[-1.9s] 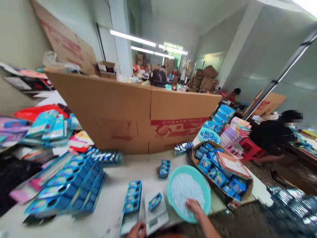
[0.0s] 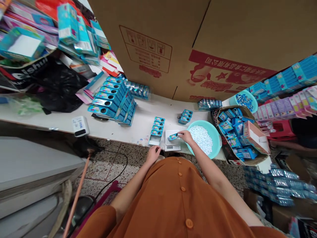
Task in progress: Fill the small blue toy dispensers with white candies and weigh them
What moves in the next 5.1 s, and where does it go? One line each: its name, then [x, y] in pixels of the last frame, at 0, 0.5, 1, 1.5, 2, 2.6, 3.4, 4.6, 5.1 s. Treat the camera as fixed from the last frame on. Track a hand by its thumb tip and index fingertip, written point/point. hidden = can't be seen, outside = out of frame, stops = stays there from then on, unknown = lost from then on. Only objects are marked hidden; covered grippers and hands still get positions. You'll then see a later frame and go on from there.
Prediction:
right hand: [178, 136]/[177, 134] [179, 136]/[177, 134] [179, 136]/[176, 134] [179, 136]/[177, 134] [179, 135]/[177, 134] [194, 139]/[192, 137] [178, 135]/[177, 134] [189, 136]/[188, 139] unknown

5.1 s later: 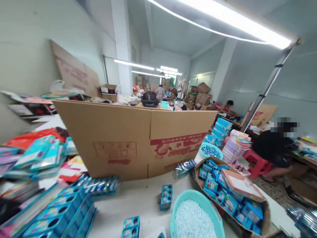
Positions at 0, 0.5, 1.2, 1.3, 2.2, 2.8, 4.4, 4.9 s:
small blue toy dispenser: [161, 236] outside outside outside outside outside stops
small blue toy dispenser: [166, 202] [166, 202] [166, 202] [166, 202] [166, 202] [166, 202] hidden outside

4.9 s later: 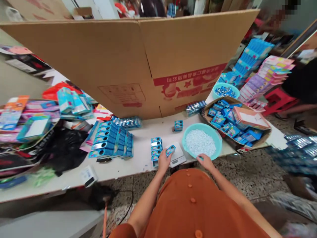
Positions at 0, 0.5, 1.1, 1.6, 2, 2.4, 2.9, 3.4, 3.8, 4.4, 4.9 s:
small blue toy dispenser: [170, 150] [173, 147] [173, 148] [173, 148] [173, 148] [182, 138] [194, 142] [192, 143] [191, 145] [173, 149] [173, 148]
left hand: [170, 152]/[168, 148] [174, 150]/[172, 146] [168, 159]/[165, 153] [166, 166]/[165, 164] [173, 152]/[169, 146] [182, 143]/[180, 137] [193, 144]/[192, 139] [192, 146]/[191, 141] [193, 148]/[188, 145] [174, 151]/[169, 147] [174, 152]/[171, 148]
right hand: [197, 156]/[196, 156] [197, 157]/[197, 156] [198, 157]/[197, 157] [197, 157]/[197, 157] [198, 155]/[198, 155] [206, 153]/[204, 153] [204, 151]/[202, 152] [204, 151]/[203, 153] stops

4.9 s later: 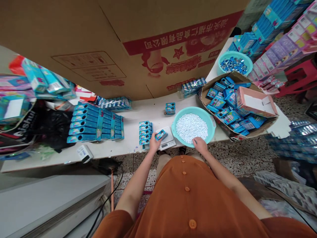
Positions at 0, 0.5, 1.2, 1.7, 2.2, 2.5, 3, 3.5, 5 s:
small blue toy dispenser: [160, 136] [161, 135] [162, 135] [161, 135] [163, 130] [178, 129] [176, 129] [165, 133] [161, 134]
left hand: [162, 139]/[159, 134] [161, 138]/[159, 134] [158, 150]/[153, 144] [160, 142]/[152, 135] [165, 134]/[161, 129] [179, 132]/[178, 126] [178, 132]/[177, 127] [166, 135]/[160, 133] [162, 159]/[160, 157]

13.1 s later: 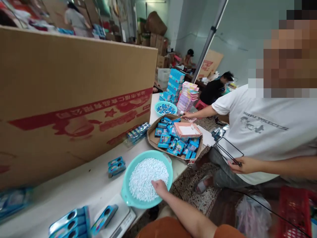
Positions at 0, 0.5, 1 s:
right hand: [152, 182]/[153, 191] [157, 182]/[157, 187] [179, 145]/[176, 147]

